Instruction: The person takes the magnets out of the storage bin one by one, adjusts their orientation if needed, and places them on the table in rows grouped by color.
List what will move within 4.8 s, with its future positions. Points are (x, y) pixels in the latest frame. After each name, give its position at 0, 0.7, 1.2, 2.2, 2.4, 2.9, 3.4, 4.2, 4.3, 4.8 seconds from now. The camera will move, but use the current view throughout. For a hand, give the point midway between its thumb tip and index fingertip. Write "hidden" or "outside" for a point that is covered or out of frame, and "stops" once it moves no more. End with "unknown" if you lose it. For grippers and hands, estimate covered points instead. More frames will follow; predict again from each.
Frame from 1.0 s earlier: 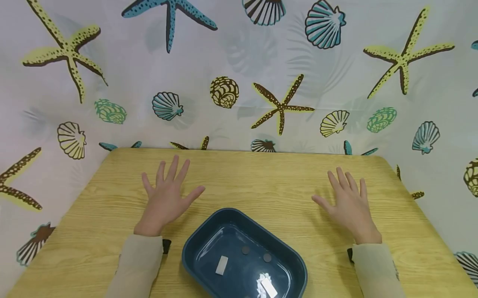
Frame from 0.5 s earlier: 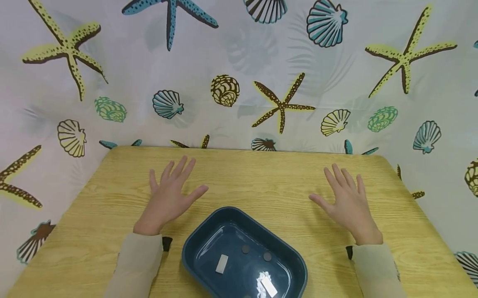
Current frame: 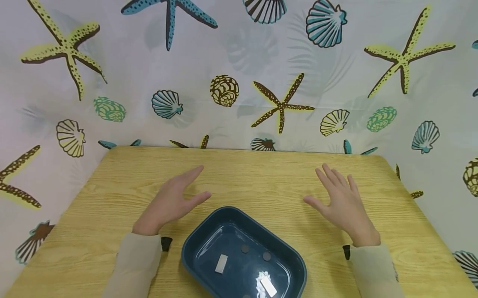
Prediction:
dark blue plastic storage bin: (243, 257) (243, 257) (243, 257) (243, 257) (243, 257) (243, 257) (244, 255) (246, 243) (247, 238) (249, 232)
silver rectangular magnet: (268, 286) (268, 286) (268, 286) (268, 286) (268, 286) (268, 286) (269, 282) (273, 253) (274, 248) (275, 239)
silver rectangular magnet: (221, 263) (221, 263) (221, 263) (221, 263) (221, 263) (221, 263) (221, 262) (227, 247) (227, 245) (230, 240)
left hand: (197, 176) (204, 184) (207, 189) (208, 198) (209, 199) (208, 202) (208, 204) (204, 197) (203, 196) (203, 192)
right hand: (290, 180) (281, 189) (270, 201) (258, 223) (257, 227) (258, 231) (258, 226) (266, 206) (268, 203) (273, 196)

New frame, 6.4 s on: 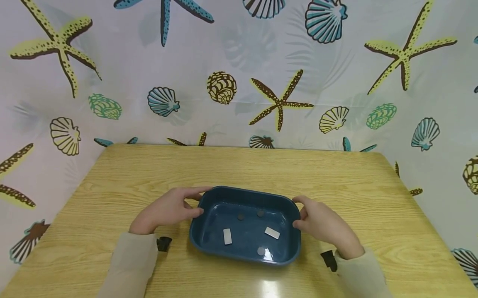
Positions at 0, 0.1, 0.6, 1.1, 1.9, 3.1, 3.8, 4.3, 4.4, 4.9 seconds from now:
dark blue plastic storage bin: (246, 226) (245, 224) (242, 218) (236, 213) (225, 210) stops
silver rectangular magnet: (272, 233) (271, 231) (268, 224) (263, 218) (252, 215) (250, 214) (250, 214) (249, 214) (248, 214) (244, 216)
silver rectangular magnet: (227, 236) (227, 235) (225, 231) (221, 226) (209, 224) stops
left hand: (199, 194) (198, 193) (195, 191) (190, 188) (180, 186) stops
right hand: (275, 205) (275, 204) (273, 198) (267, 193) (256, 192) (241, 192) (230, 207) (233, 208) (235, 208) (230, 211)

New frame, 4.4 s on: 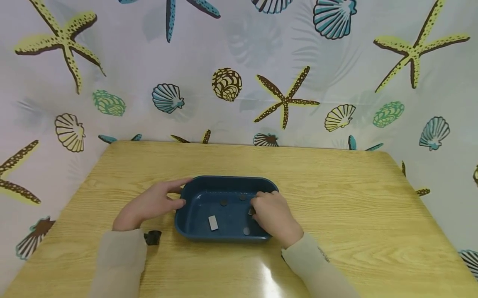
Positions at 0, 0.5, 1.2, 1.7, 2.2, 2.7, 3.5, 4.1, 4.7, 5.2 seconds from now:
silver rectangular magnet: (253, 213) (249, 215) (249, 216) (250, 216) (250, 216) (250, 216) (247, 212) (253, 199) (264, 190) (277, 185)
right hand: (239, 207) (235, 209) (236, 209) (236, 209) (237, 209) (236, 209) (234, 207) (241, 196) (250, 190) (262, 184)

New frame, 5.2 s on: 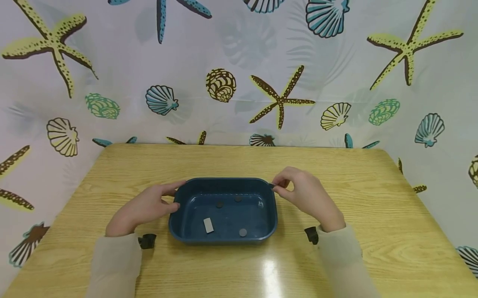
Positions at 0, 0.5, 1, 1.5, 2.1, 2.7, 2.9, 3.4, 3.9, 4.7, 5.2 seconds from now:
silver rectangular magnet: (273, 185) (287, 180) (292, 183) (291, 194) (289, 201) stops
right hand: (258, 185) (272, 180) (276, 182) (276, 191) (273, 197) (273, 197) (274, 197) (274, 196) (274, 196) (282, 184) (276, 185)

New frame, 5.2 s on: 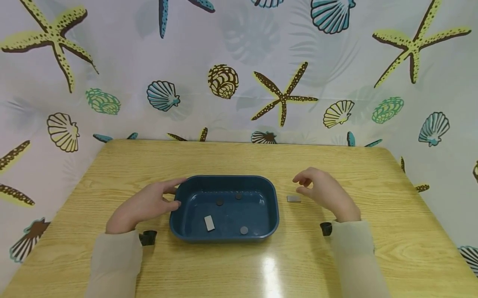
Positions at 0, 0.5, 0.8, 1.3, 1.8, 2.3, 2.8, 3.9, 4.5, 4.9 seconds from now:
right hand: (278, 183) (270, 184) (262, 185) (244, 193) (228, 205) (219, 210) (207, 207) (198, 214) stops

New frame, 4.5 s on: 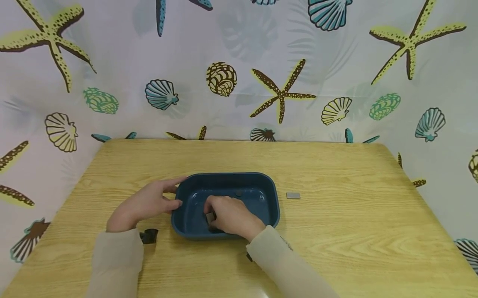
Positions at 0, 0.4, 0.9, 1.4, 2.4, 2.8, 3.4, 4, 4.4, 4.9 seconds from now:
silver rectangular magnet: (211, 219) (210, 217) (214, 205) (231, 193) (258, 188) (275, 184) (313, 178) (320, 187) (320, 193) (327, 195)
right hand: (199, 212) (199, 212) (201, 202) (215, 193) (240, 187) (256, 182) (293, 174) (300, 179) (302, 184) (305, 189)

